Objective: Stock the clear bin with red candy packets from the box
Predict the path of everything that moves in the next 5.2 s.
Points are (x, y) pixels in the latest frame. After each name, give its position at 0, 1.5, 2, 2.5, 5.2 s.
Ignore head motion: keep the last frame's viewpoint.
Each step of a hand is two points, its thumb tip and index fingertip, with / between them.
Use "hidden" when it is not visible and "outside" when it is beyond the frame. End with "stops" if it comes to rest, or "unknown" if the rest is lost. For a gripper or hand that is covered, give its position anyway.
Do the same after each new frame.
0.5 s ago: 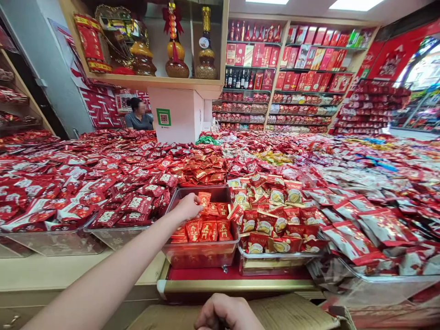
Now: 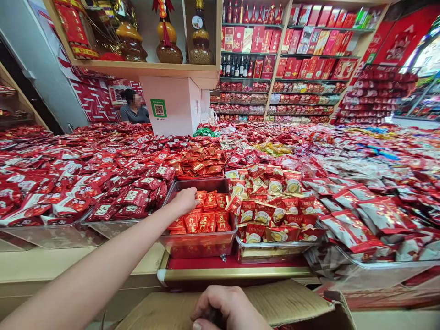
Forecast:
left hand: (200, 201)/(197, 197) (201, 229)/(210, 223) (211, 227)/(216, 223) (208, 219)/(215, 215) (150, 318)/(156, 289)

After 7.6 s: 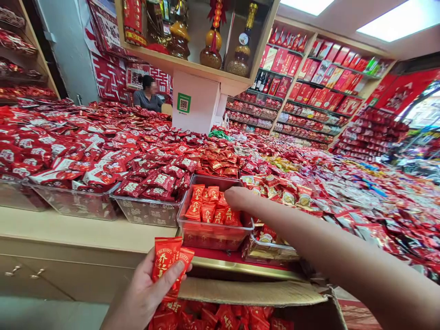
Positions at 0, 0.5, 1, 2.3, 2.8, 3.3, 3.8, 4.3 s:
bunch of red candy packets: (170, 262) (170, 264) (169, 263) (191, 237) (175, 238) (166, 237) (153, 230) (173, 199)
red candy packet: hidden hidden hidden (211, 218) (201, 205) (199, 204) (192, 213) hidden
left hand: (183, 259)/(181, 248) (172, 254)/(174, 242) (166, 248)/(173, 238) (201, 242)/(198, 218) (188, 219)/(190, 214) (177, 222)/(179, 216) (155, 218)/(162, 212) (173, 194)/(178, 189)
right hand: (227, 207)/(227, 203) (226, 222)/(226, 217) (223, 216)/(225, 215) (211, 229)/(209, 200) (204, 196)/(206, 198) (196, 198)/(194, 198) (186, 219)/(186, 220) (192, 219)/(196, 225)

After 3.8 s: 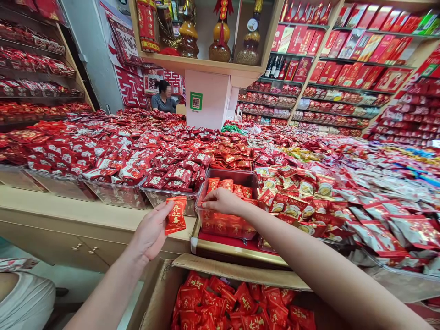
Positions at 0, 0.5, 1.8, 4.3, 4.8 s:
bunch of red candy packets: (175, 214) (190, 188) (219, 200) hidden hidden
left hand: (176, 204)/(181, 199) (189, 183)/(194, 179) (218, 205)/(220, 206) unknown
right hand: (203, 206)/(203, 207) (208, 206)/(212, 212) (223, 210)/(229, 213) unknown

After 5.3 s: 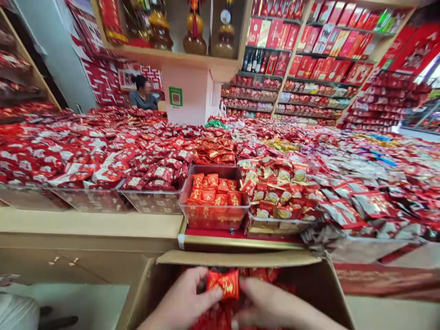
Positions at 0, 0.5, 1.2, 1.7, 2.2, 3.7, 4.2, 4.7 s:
red candy packet: (223, 283) (235, 260) (236, 259) (216, 173) hidden hidden hidden hidden
left hand: (225, 294)/(222, 292) (230, 260)/(227, 264) (231, 245)/(231, 253) (186, 237)/(187, 235) (187, 243)/(190, 243) (188, 244)/(191, 240) (189, 242)/(192, 239) (190, 240)/(193, 238)
right hand: outside/(221, 306) (243, 262)/(236, 285) (241, 260)/(235, 256) (213, 178)/(216, 177) unknown

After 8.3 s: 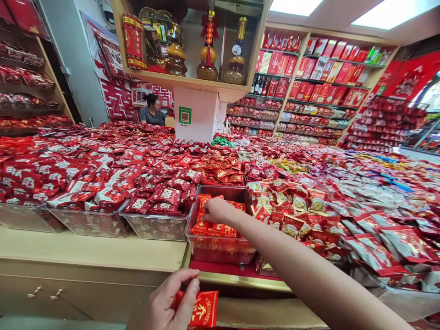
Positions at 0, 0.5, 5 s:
red candy packet: (200, 309) (214, 274) hidden
left hand: (194, 281)/(195, 271) (212, 262)/(209, 246) outside/(236, 256)
right hand: (201, 217)/(207, 215) (216, 261)/(218, 271) (273, 324)/(268, 313)

